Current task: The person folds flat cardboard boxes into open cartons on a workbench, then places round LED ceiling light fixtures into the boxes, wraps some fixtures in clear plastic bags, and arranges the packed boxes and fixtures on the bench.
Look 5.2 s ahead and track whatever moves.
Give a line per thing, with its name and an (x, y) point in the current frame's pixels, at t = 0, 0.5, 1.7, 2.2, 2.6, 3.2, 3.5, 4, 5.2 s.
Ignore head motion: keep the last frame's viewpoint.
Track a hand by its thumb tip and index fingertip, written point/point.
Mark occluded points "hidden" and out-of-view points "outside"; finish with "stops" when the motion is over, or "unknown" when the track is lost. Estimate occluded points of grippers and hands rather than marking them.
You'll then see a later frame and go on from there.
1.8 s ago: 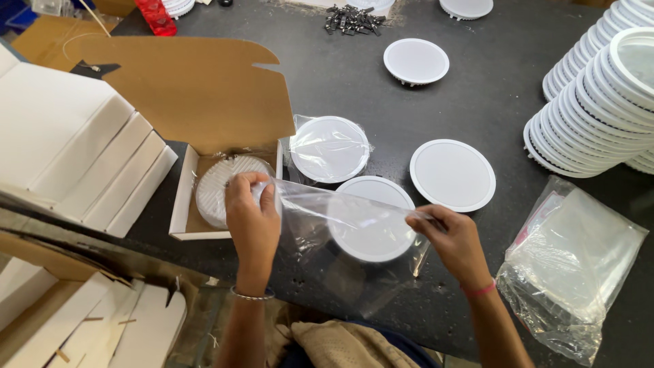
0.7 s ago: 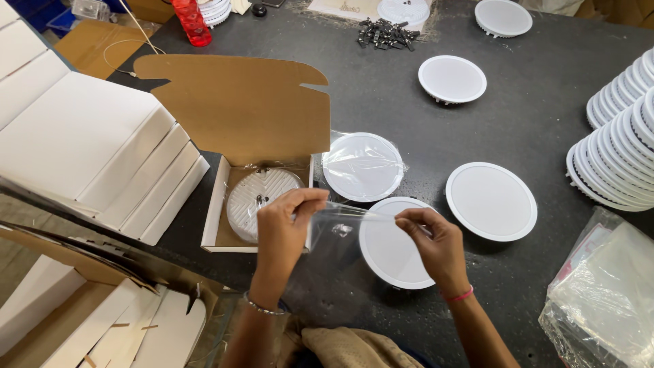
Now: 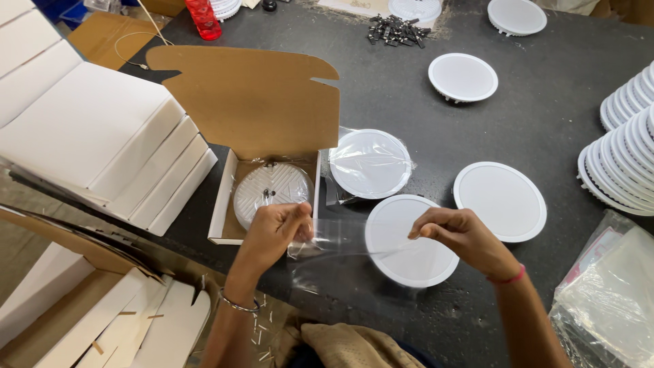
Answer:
clear plastic bag: (353, 266) (327, 167) (341, 229) (350, 263) (352, 272) (354, 273) (345, 262) (350, 295) (428, 273)
round white LED light fixture: (412, 240) (412, 240) (443, 242) (479, 310) (476, 318) (455, 299) (455, 304) (407, 289) (433, 289)
left hand: (308, 205)/(305, 230) (281, 166)/(290, 148) (346, 252)/(356, 218) (393, 299)/(405, 262) (398, 325)/(405, 261) (403, 336)/(412, 268) (391, 329)/(396, 259) (419, 341)/(418, 280) (425, 325)/(387, 276)
right hand: (420, 222)/(412, 231) (391, 152)/(367, 134) (465, 282)/(461, 265) (556, 323)/(536, 309) (550, 324)/(529, 312) (515, 319)/(502, 308) (519, 313)/(503, 302) (460, 298)/(449, 289) (479, 328)/(473, 309)

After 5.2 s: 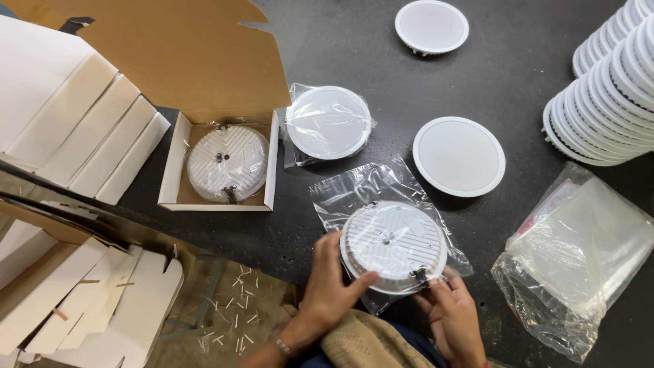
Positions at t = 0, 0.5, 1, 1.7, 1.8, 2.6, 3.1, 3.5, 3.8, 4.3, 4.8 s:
clear plastic bag: (388, 231) (374, 231) (380, 233) (379, 226) (378, 226) (388, 248) (369, 252) (372, 260) (382, 263) (375, 266) (375, 267)
round white LED light fixture: (393, 246) (369, 225) (377, 221) (379, 214) (378, 215) (382, 272) (368, 266) (370, 270) (380, 275) (373, 275) (373, 273)
left hand: (379, 279)/(346, 235) (366, 291)/(368, 295) (326, 265)/(333, 225) (357, 265)/(366, 252) (365, 268)/(374, 254) (344, 198)/(344, 208) (360, 213)/(359, 209) (378, 208)/(373, 201) (393, 234)/(378, 208) (377, 232)/(375, 207) (366, 236)/(375, 231)
right hand: (437, 281)/(434, 264) (405, 257)/(398, 243) (406, 257)/(404, 240) (415, 248)/(407, 234) (413, 247)/(405, 233) (442, 223)/(426, 221) (394, 230)/(376, 222) (382, 236)/(373, 223) (381, 226)/(377, 226) (385, 222)/(375, 226) (387, 223)/(386, 238)

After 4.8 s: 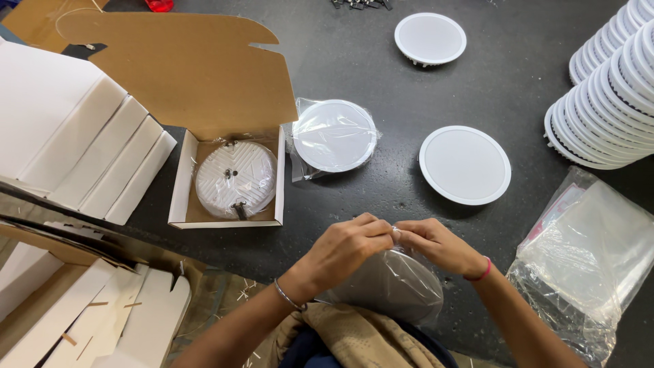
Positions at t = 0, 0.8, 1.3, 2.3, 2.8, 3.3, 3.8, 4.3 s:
clear plastic bag: (390, 279) (357, 124) (343, 128) (333, 129) stops
round white LED light fixture: (389, 285) (355, 125) (341, 128) (332, 131) stops
left hand: (380, 248)/(388, 243) (284, 225)/(281, 205) (280, 243)/(280, 228) (336, 278)/(337, 265) (334, 312)/(332, 300) (389, 308)/(396, 298) (484, 367)/(496, 363) (514, 367)/(528, 360)
right hand: (398, 234)/(397, 248) (362, 156)/(365, 135) (342, 170)/(332, 152) (371, 232)/(364, 226) (359, 286)/(351, 283) (474, 318)/(464, 303) (554, 296)/(560, 283) (551, 299)/(555, 288)

